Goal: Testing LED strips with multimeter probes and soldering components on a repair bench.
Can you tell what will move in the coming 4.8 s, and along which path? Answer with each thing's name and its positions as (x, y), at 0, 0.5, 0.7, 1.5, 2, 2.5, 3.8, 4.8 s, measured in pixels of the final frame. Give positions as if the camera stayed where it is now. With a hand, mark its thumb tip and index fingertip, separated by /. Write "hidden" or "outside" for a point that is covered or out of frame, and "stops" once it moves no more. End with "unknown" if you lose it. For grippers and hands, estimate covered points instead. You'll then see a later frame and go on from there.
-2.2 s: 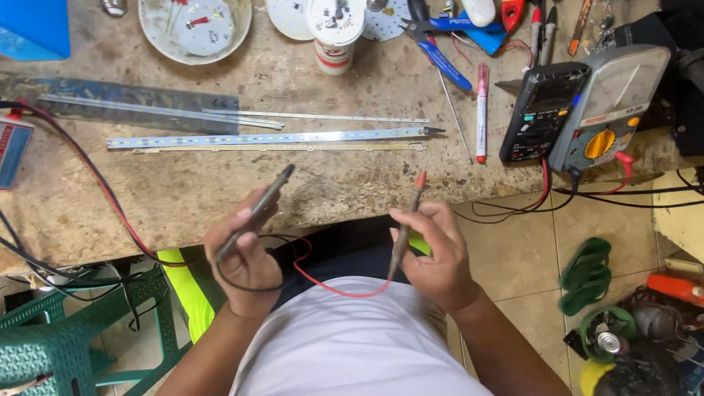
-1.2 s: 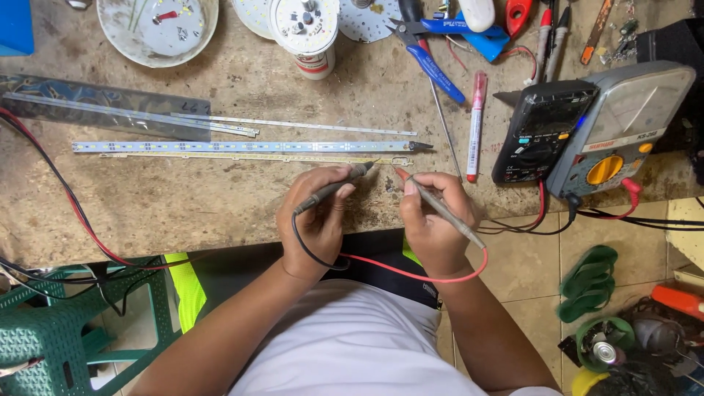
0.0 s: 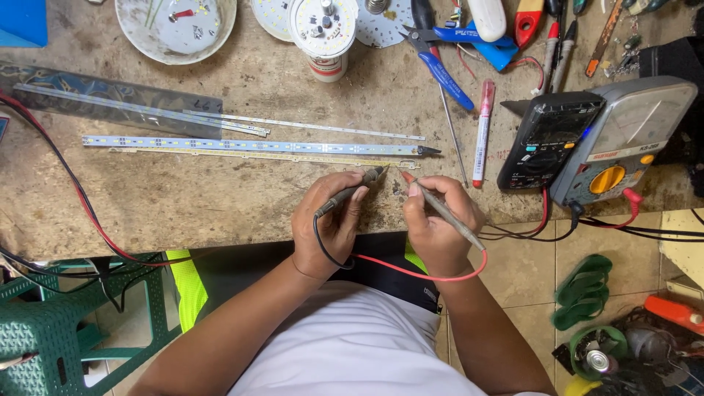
black test probe: (350, 192) (351, 194) (347, 197) (351, 197) (351, 197) (351, 197) (351, 198) (369, 268)
red test probe: (442, 209) (439, 213) (429, 218) (436, 228) (439, 225) (439, 227) (435, 228) (382, 307)
left hand: (362, 187)/(360, 176) (365, 189)/(361, 178) (372, 191)/(365, 183) (367, 192)/(364, 181) (366, 192)/(364, 181) (366, 193)/(364, 182) (365, 193)/(362, 184) (369, 258)/(385, 246)
right hand: (420, 186)/(422, 184) (421, 187)/(423, 184) (419, 188)/(422, 184) (418, 191)/(421, 186) (420, 189)/(422, 185) (420, 190)/(421, 186) (419, 189)/(421, 186) (394, 230)/(405, 219)

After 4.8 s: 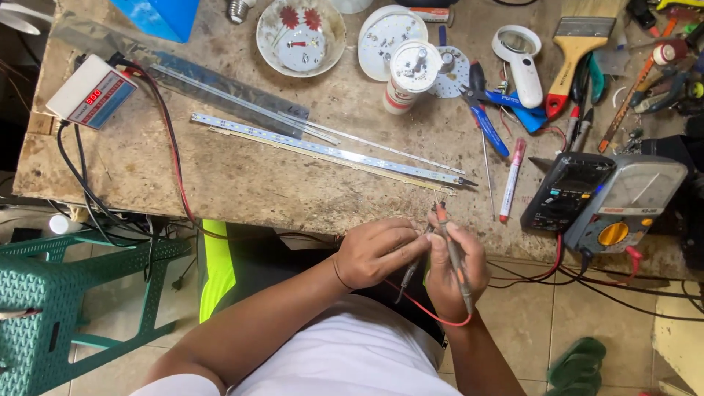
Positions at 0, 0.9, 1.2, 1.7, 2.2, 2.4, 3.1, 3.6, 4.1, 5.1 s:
black test probe: (419, 255) (289, 235) (168, 204) (166, 183) (158, 183) stops
red test probe: (454, 259) (276, 244) (102, 207) (91, 134) (133, 208) stops
wide white LED strip: (330, 151) (330, 151) (330, 151) (330, 151) (338, 156) (334, 165) (371, 167) (411, 159) (385, 162) (393, 157)
thin yellowish LED strip: (330, 162) (330, 162) (330, 162) (330, 162) (330, 162) (330, 166) (364, 171) (403, 172) (376, 170) (383, 172)
pair of narrow white LED strips: (244, 103) (244, 103) (244, 103) (244, 103) (244, 103) (244, 103) (244, 103) (225, 95) stops
left hand: (418, 248)/(431, 243) (279, 249)/(288, 234) (163, 208)/(159, 196) (156, 203)/(159, 178) (172, 197)/(176, 184) (214, 194)/(218, 181) (255, 155)/(257, 129) (295, 148)/(306, 101) (293, 147)/(298, 102) (297, 147)/(303, 111)
right hand: (437, 236)/(448, 227) (348, 231)/(352, 213) (255, 209)/(235, 194) (216, 184)/(201, 169) (374, 178)/(381, 168) (372, 184)/(384, 176) (428, 203)/(421, 185) (463, 225)/(464, 214) (440, 216)/(443, 207) (445, 218)/(446, 210)

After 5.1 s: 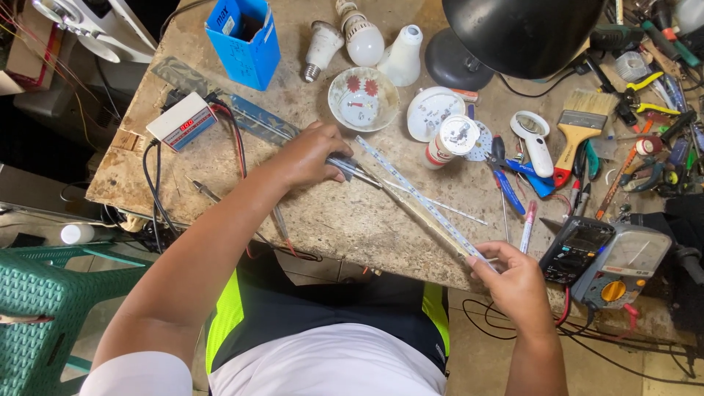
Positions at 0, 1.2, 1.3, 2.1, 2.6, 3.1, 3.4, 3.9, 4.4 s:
wide white LED strip: (425, 201) (423, 210) (422, 210) (420, 210) (416, 205) (382, 188) (435, 199) (428, 229) (409, 217)
thin yellowish LED strip: (419, 213) (417, 217) (416, 217) (414, 217) (411, 212) (394, 208) (412, 227) stops
thin white LED strip: (418, 197) (418, 197) (418, 197) (418, 197) (424, 204) (404, 200) (414, 213) stops
long translucent anti-static bag: (253, 118) (254, 116) (253, 116) (253, 116) (263, 120) (278, 128) (276, 126) (274, 124) (280, 129)
pair of narrow white LED strips: (284, 134) (295, 141) (294, 142) (294, 142) (296, 143) (309, 149) (307, 148) (306, 147) (310, 151)
left hand: (344, 183)/(352, 155) (351, 180)/(342, 167) (351, 181)/(344, 168) (345, 175)/(339, 173) (346, 173)/(340, 176) (365, 189)/(359, 194) (366, 186)/(359, 186) (366, 186)/(358, 189) (374, 193)/(365, 193)
right hand: (471, 259)/(471, 252) (475, 263)/(476, 250) (475, 263)/(475, 251) (469, 266)/(469, 251) (477, 262)/(475, 247) (444, 233)/(443, 226) (484, 260)/(485, 244) (499, 287)/(497, 280) (472, 271)/(468, 258)

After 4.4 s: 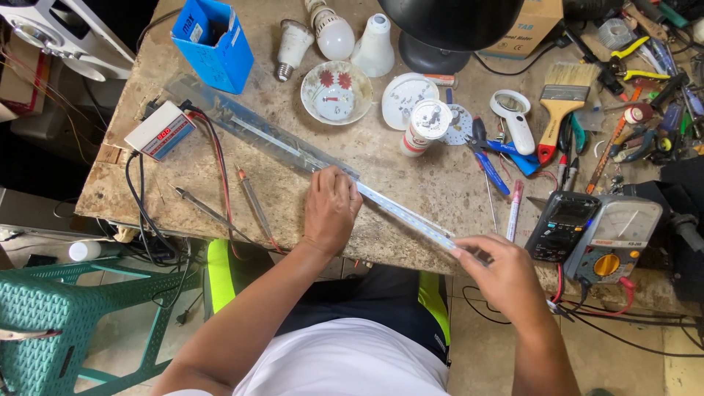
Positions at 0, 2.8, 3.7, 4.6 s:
wide white LED strip: (391, 207) (386, 190) (355, 165) (332, 155)
long translucent anti-static bag: (260, 131) (371, 183) (325, 154) (328, 152)
left hand: (355, 185)/(347, 186) (458, 223)/(463, 230) (403, 234)/(405, 196) (393, 236)/(396, 224)

